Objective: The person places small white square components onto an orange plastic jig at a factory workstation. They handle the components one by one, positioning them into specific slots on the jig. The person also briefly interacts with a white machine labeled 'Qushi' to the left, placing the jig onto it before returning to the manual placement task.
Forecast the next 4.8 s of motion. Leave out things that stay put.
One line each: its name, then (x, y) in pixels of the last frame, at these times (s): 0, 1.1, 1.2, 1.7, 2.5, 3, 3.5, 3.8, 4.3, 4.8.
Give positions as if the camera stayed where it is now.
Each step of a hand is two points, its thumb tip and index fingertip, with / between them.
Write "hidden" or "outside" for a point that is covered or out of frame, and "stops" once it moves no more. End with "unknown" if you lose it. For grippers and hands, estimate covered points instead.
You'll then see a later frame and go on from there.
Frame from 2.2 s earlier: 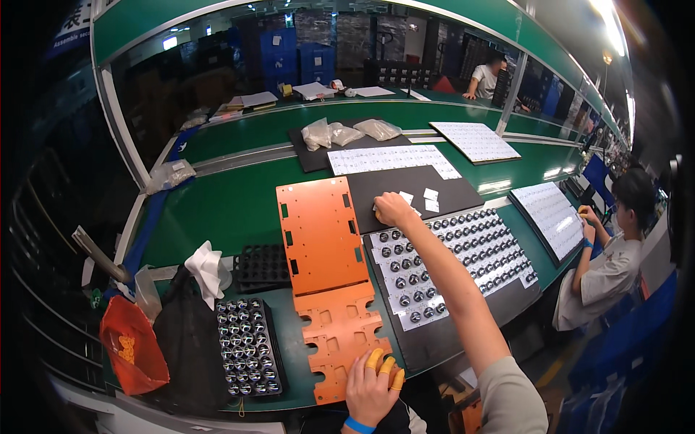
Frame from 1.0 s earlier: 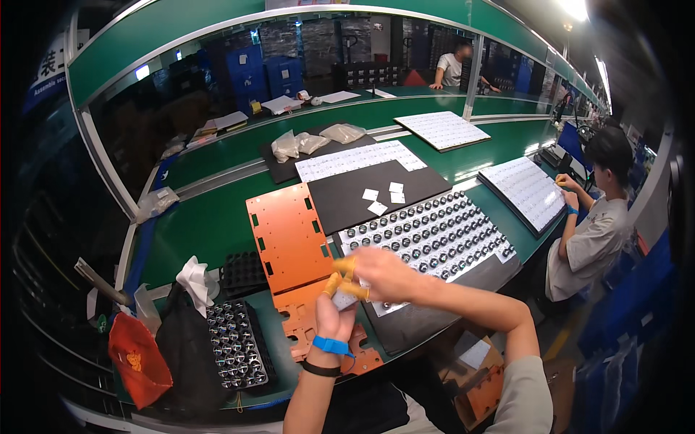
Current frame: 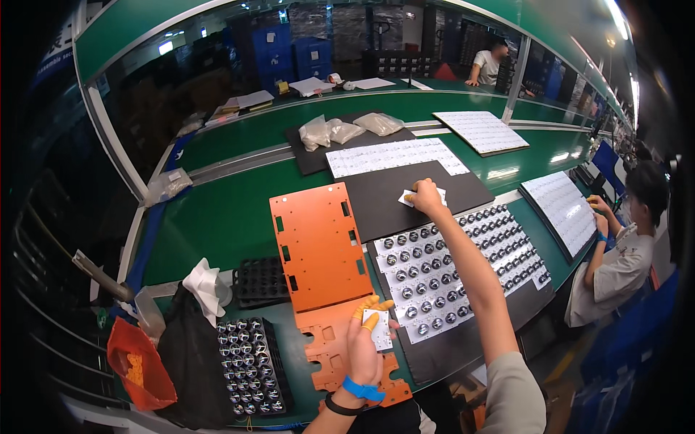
white square components (small stack): (378, 329) (374, 321) (374, 319) (387, 327) (397, 331) (393, 328) (397, 327) stops
white square component: (441, 193) (441, 193) (441, 193) (441, 193) (433, 198) (425, 200) (425, 201) (416, 204) (409, 208) (420, 210)
left hand: (372, 316)/(376, 299) (357, 297)/(380, 293) (357, 297)/(380, 292) (375, 305)/(394, 304) (386, 310)/(402, 309) (383, 308)/(400, 306) (385, 307)/(403, 306) (386, 305)/(405, 303) stops
right hand: (408, 197)/(415, 192) (396, 252)/(392, 241) (424, 207)/(422, 203) (445, 204)/(450, 203) (434, 196)/(446, 188) (433, 197)/(444, 192) (427, 196)/(445, 194) (430, 196)/(436, 192) (419, 195)/(424, 191) (432, 192)/(428, 190)

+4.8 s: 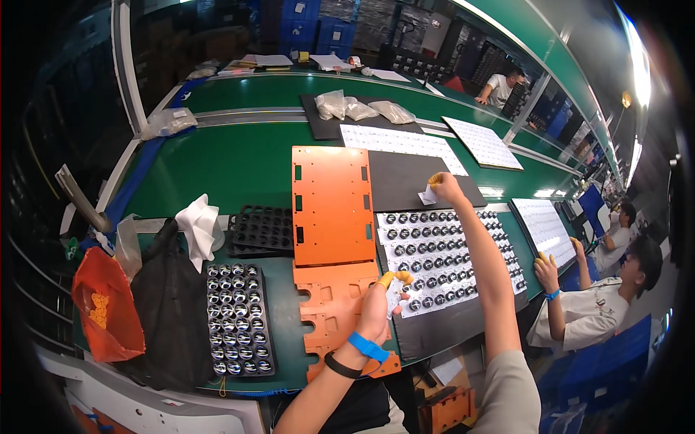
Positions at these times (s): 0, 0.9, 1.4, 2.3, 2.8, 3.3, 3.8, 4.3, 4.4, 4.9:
white square components (small stack): (393, 295) (398, 295) (391, 304) (344, 318) (317, 324) (320, 342) (317, 342) (306, 351) (307, 354) (313, 356)
small black round lens: hidden hidden hidden hidden hidden (307, 350) (336, 346) (321, 347) stops
left hand: (386, 274)/(405, 275) (387, 272)/(406, 274) (383, 261)/(413, 266) (301, 329)/(319, 308) (301, 333)/(308, 309) (295, 329)/(315, 315) (296, 324)/(313, 304) (286, 339)/(297, 314) (291, 343)/(299, 317) (308, 346)/(309, 322)
right hand: (435, 185)/(431, 183) (422, 192)/(430, 185) (400, 309)/(396, 290) (270, 350)/(274, 333) (252, 341)/(260, 332) (310, 364)/(321, 347) (341, 356)/(348, 337) (328, 356)/(328, 340) (327, 355)/(327, 341) (330, 357)/(333, 349)

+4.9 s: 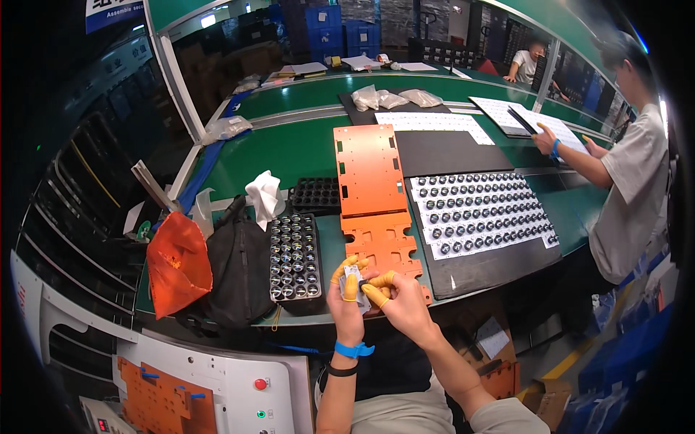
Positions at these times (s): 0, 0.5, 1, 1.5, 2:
small black round lens: (363, 284) (365, 286) (364, 284) (372, 276) (390, 267)
right hand: (369, 291)/(373, 286) (366, 290)/(375, 283) (365, 303)/(371, 278) (374, 288)/(375, 263) (387, 274)/(392, 258)

